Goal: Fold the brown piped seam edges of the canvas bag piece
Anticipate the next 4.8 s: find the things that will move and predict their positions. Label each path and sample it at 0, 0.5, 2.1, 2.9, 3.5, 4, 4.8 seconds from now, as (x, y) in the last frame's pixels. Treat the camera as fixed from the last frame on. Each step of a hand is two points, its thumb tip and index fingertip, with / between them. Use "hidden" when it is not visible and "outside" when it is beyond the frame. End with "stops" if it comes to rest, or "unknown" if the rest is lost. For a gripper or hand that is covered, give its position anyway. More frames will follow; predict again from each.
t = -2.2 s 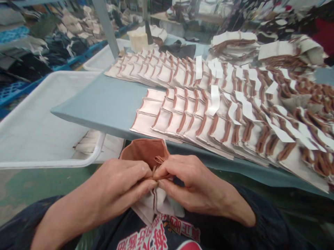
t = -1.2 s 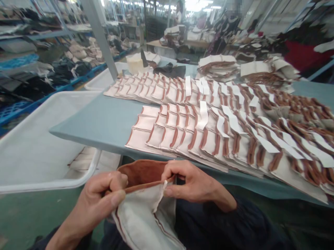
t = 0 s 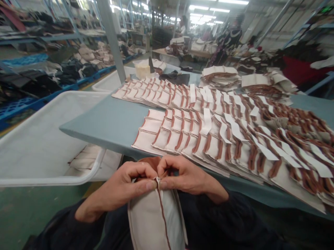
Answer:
cream canvas bag piece with brown lining: (157, 208) (166, 208) (160, 208) (157, 215) (162, 217) (160, 208) (160, 192)
left hand: (157, 183)/(153, 189) (154, 178)/(151, 191) (144, 182)/(153, 183) (152, 180)/(140, 198) (158, 189)/(140, 203) (145, 176)/(136, 193) (141, 171)/(147, 172)
right hand: (153, 189)/(162, 180) (159, 183)/(163, 185) (159, 186)/(161, 188) (156, 189)/(160, 195) (161, 193)/(162, 195) (166, 165)/(173, 176) (165, 179)/(167, 181)

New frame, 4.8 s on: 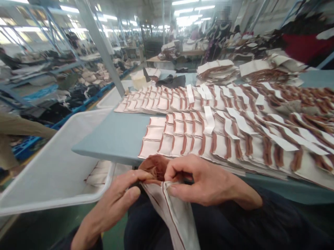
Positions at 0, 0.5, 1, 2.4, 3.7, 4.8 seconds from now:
cream canvas bag piece with brown lining: (168, 205) (173, 201) (177, 205) (153, 193) hidden hidden
left hand: (146, 185)/(154, 183) (168, 191)/(164, 202) (169, 191)/(168, 209) (153, 196)/(158, 204) unknown
right hand: (171, 190)/(174, 192) (173, 192)/(174, 188) (169, 200)/(178, 192) (161, 200)/(166, 200) unknown

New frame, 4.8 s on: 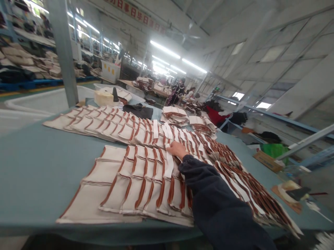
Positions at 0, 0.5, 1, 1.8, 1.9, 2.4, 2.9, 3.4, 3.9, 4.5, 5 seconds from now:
white fabric strip: (169, 164) (158, 157) (156, 186) (149, 215) (154, 220) (150, 232) outside outside outside outside outside
white fabric strip: (185, 170) (185, 170) (185, 170) (185, 170) (185, 170) (160, 179) (167, 176) (171, 177) stops
right hand: (166, 147)/(169, 145) (154, 161)/(160, 162) (153, 178)/(153, 182) (154, 204)/(151, 189) (169, 187)/(166, 191) (159, 177)/(159, 175) (168, 173)/(167, 168) outside outside outside outside

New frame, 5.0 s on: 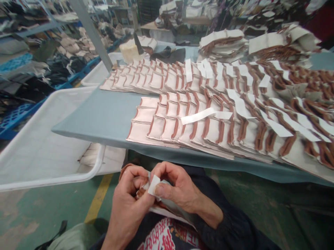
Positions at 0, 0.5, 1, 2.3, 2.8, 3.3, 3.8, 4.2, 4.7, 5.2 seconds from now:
cream canvas bag piece with brown lining: (157, 201) (144, 198) (134, 204) (145, 200) (142, 200) (146, 198) (148, 197) (148, 198) (149, 200) (149, 196)
white fabric strip: (154, 185) (152, 188) (145, 196) (155, 189) (150, 188) (154, 186) (158, 191) (163, 194) (165, 197) (168, 203)
left hand: (154, 183)/(145, 181) (144, 180)/(133, 200) (131, 202)/(132, 210) (140, 184)/(149, 196) (138, 181)/(147, 193) (146, 184)/(150, 191) (145, 185)/(149, 193) (146, 186)/(152, 194) (148, 187)/(153, 196) (148, 191)/(156, 199)
right hand: (152, 191)/(153, 183) (146, 187)/(155, 188) (139, 192)/(150, 197) (151, 191)/(161, 198) (146, 191)/(159, 195) (146, 186)/(159, 186) (138, 186)/(158, 185) (140, 185)/(159, 185) (142, 188)/(161, 187) (144, 198)/(163, 190)

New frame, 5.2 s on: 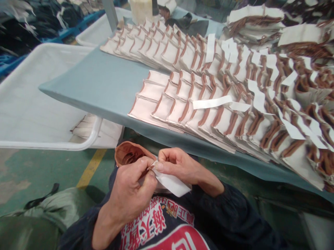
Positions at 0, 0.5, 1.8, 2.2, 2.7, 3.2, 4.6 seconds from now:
cream canvas bag piece with brown lining: (151, 174) (151, 174) (157, 177) (159, 174) (159, 175) (156, 175) (154, 179)
white fabric strip: (171, 182) (170, 176) (168, 183) (171, 180) (168, 183) (164, 181) (161, 186)
left hand: (150, 168)/(157, 177) (151, 166)/(157, 174) (149, 168)/(152, 169) (144, 166)/(149, 169) (150, 168)/(152, 175) (145, 166)/(145, 175) (142, 170)/(147, 177)
right hand: (148, 174)/(165, 169) (158, 147)/(168, 159) (154, 171)/(159, 171) (159, 166)/(160, 166) (158, 169)/(159, 171) (153, 168)/(154, 168) (152, 174)/(154, 174)

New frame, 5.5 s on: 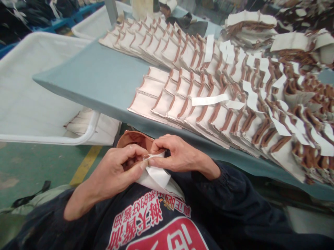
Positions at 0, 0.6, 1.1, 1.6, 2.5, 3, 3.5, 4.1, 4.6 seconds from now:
cream canvas bag piece with brown lining: (151, 170) (155, 169) (155, 168) (156, 165) (156, 165) (157, 171) (155, 172) (153, 170) (155, 172)
white fabric strip: (158, 174) (157, 179) (158, 177) (163, 179) (159, 182) (158, 188) stops
left hand: (145, 159)/(148, 162) (144, 162)/(149, 166) (146, 162)/(153, 164) (147, 161)/(153, 164) (153, 166)/(151, 176) (151, 166)/(144, 184) (151, 154)/(141, 179) (149, 162)/(150, 182) (150, 164)/(153, 181)
right hand: (148, 161)/(156, 160) (152, 165)/(158, 165) (157, 159)/(161, 163) (159, 166)/(162, 168) (162, 167)/(159, 169) (158, 159)/(169, 173) (152, 173)/(163, 174) (157, 172)/(163, 170) (151, 176)/(162, 172)

